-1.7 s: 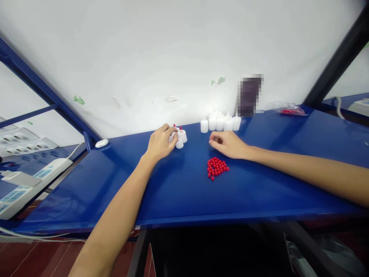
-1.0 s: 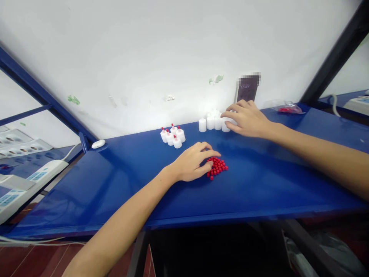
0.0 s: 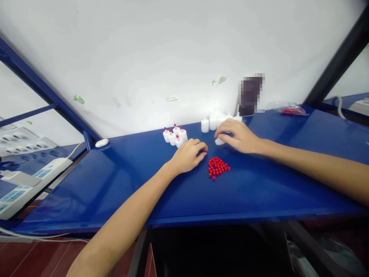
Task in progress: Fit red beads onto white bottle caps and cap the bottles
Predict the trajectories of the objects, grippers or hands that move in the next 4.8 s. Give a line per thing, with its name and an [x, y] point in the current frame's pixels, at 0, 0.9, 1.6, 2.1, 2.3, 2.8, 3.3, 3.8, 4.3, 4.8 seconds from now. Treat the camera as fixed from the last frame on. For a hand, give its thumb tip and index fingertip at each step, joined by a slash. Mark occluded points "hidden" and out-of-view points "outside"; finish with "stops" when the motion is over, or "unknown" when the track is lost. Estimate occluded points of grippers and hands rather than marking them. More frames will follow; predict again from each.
white nozzle cap: [220, 141] [218, 140] [213, 143] [211, 143] [211, 142] [215, 139] [224, 126] [230, 135] [222, 141] [213, 147]
red bead: hidden hidden [203, 141] [202, 141] [202, 140] [208, 133] hidden hidden hidden hidden
left hand: [205, 153]/[206, 153] [206, 154]/[207, 155] [203, 139]/[204, 139] [203, 138]/[202, 138] [203, 139]/[203, 139] [210, 144]/[211, 132] [205, 141]/[210, 139] [209, 149]/[212, 156] [208, 150]/[212, 156] [210, 145]/[205, 152]
right hand: [219, 136]/[216, 140] [215, 144]/[211, 143] [210, 149]/[201, 141] [208, 151]/[202, 138] [208, 148]/[203, 139] [210, 144]/[203, 131] [214, 131]/[218, 126] [221, 125]/[229, 135] [218, 128]/[231, 137] [207, 154]/[205, 139]

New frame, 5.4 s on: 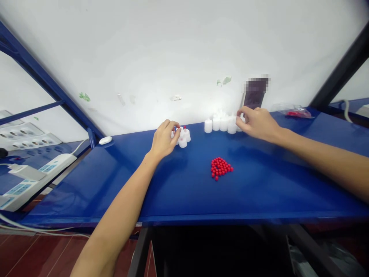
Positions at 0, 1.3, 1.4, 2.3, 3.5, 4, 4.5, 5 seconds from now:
white nozzle cap: hidden [222, 135] [219, 142] [219, 144] [208, 146] [206, 152] [200, 149] [199, 152]
red bead: hidden hidden hidden hidden [210, 142] [205, 142] [202, 142] [205, 145]
left hand: [179, 129]/[179, 129] [211, 156]/[219, 156] [211, 157]/[221, 157] [207, 149]/[208, 150] [212, 147]/[213, 143] [211, 149]/[202, 154] [199, 150]/[206, 140] [198, 156]/[208, 147]
right hand: [238, 119]/[235, 117] [224, 131]/[224, 132] [221, 139]/[221, 140] [216, 147]/[219, 144] [211, 146]/[211, 155] [222, 132]/[221, 140] [230, 128]/[229, 123] [230, 130]/[224, 125]

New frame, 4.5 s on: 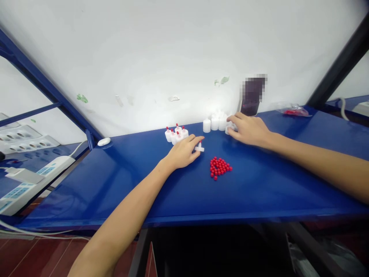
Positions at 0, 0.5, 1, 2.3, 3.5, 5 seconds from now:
white nozzle cap: [199, 148] [198, 152] [214, 149] [197, 144] [190, 143] [190, 143]
white nozzle cap: [229, 127] [225, 132] [219, 140] [214, 142] stops
red bead: [201, 142] [204, 145] [208, 149] hidden [189, 139] [189, 139]
left hand: [198, 150]/[204, 140] [198, 156]/[207, 147] [210, 154]/[211, 148] [193, 144]/[198, 143] [173, 132]/[176, 128] [190, 139]/[195, 138]
right hand: [228, 128]/[228, 122] [228, 130]/[223, 125] [221, 140]/[217, 140] [217, 143]/[213, 141] stops

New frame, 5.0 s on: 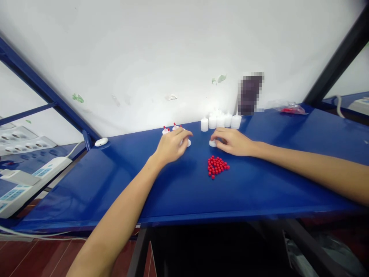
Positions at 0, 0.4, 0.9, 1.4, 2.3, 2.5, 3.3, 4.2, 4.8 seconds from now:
white nozzle cap: [213, 143] [212, 142] [213, 142] [214, 144] [208, 146] [206, 144] [185, 131] [182, 134] hidden
red bead: hidden hidden [210, 156] [205, 139] [204, 138] [204, 138] hidden hidden hidden
left hand: [187, 138]/[193, 137] [205, 156]/[214, 157] [207, 155]/[212, 157] [206, 141]/[207, 140] [204, 140]/[204, 138] [206, 149]/[207, 134] [185, 129]/[188, 133] [183, 133]/[183, 136] [187, 138]/[189, 135]
right hand: [216, 142]/[212, 143] [215, 142]/[209, 140] [213, 145]/[213, 141] [212, 147]/[218, 147] [206, 150]/[208, 149] [207, 144]/[210, 150] [208, 143]/[207, 149] [219, 134]/[216, 132] [220, 135]/[221, 131]

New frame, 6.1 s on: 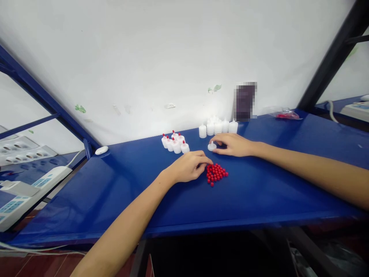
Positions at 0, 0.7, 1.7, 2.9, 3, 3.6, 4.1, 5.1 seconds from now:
white nozzle cap: [212, 146] [210, 146] [205, 148] [180, 139] [176, 138] hidden hidden hidden
red bead: [210, 165] [202, 153] [202, 140] hidden hidden hidden hidden hidden
left hand: [204, 165]/[214, 166] [204, 153]/[203, 154] [206, 155]/[205, 140] [180, 139]/[182, 141] [176, 137]/[179, 140] [187, 146]/[185, 129] [187, 145]/[190, 139] [210, 163]/[217, 161]
right hand: [213, 151]/[212, 146] [210, 151]/[208, 146] [205, 150]/[207, 147] [207, 153]/[205, 153] [207, 152]/[205, 153] [207, 154]/[205, 155] [220, 138]/[216, 136] [223, 135]/[218, 126]

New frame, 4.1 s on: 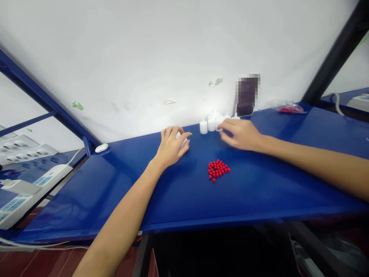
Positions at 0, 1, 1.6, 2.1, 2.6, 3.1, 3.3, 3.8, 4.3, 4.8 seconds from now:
white nozzle cap: hidden [227, 124] [220, 141] [215, 138] [218, 145] [216, 148] [213, 147] [207, 146] [203, 148] [204, 155]
left hand: [188, 141]/[191, 135] [211, 159]/[219, 157] [208, 161]/[220, 158] [207, 161]/[220, 159] [210, 150]/[210, 151] [207, 144]/[207, 145] [205, 142]/[207, 145] [207, 149]/[210, 139] [203, 146]/[204, 149] [208, 159]/[201, 152]
right hand: [221, 133]/[217, 132] [225, 131]/[220, 121] [216, 141]/[216, 140] [211, 141]/[213, 141] [214, 144]/[216, 149] [212, 154]/[211, 153] [209, 153]/[208, 151] [208, 149]/[214, 147] [222, 133]/[222, 133] [231, 122]/[235, 122]

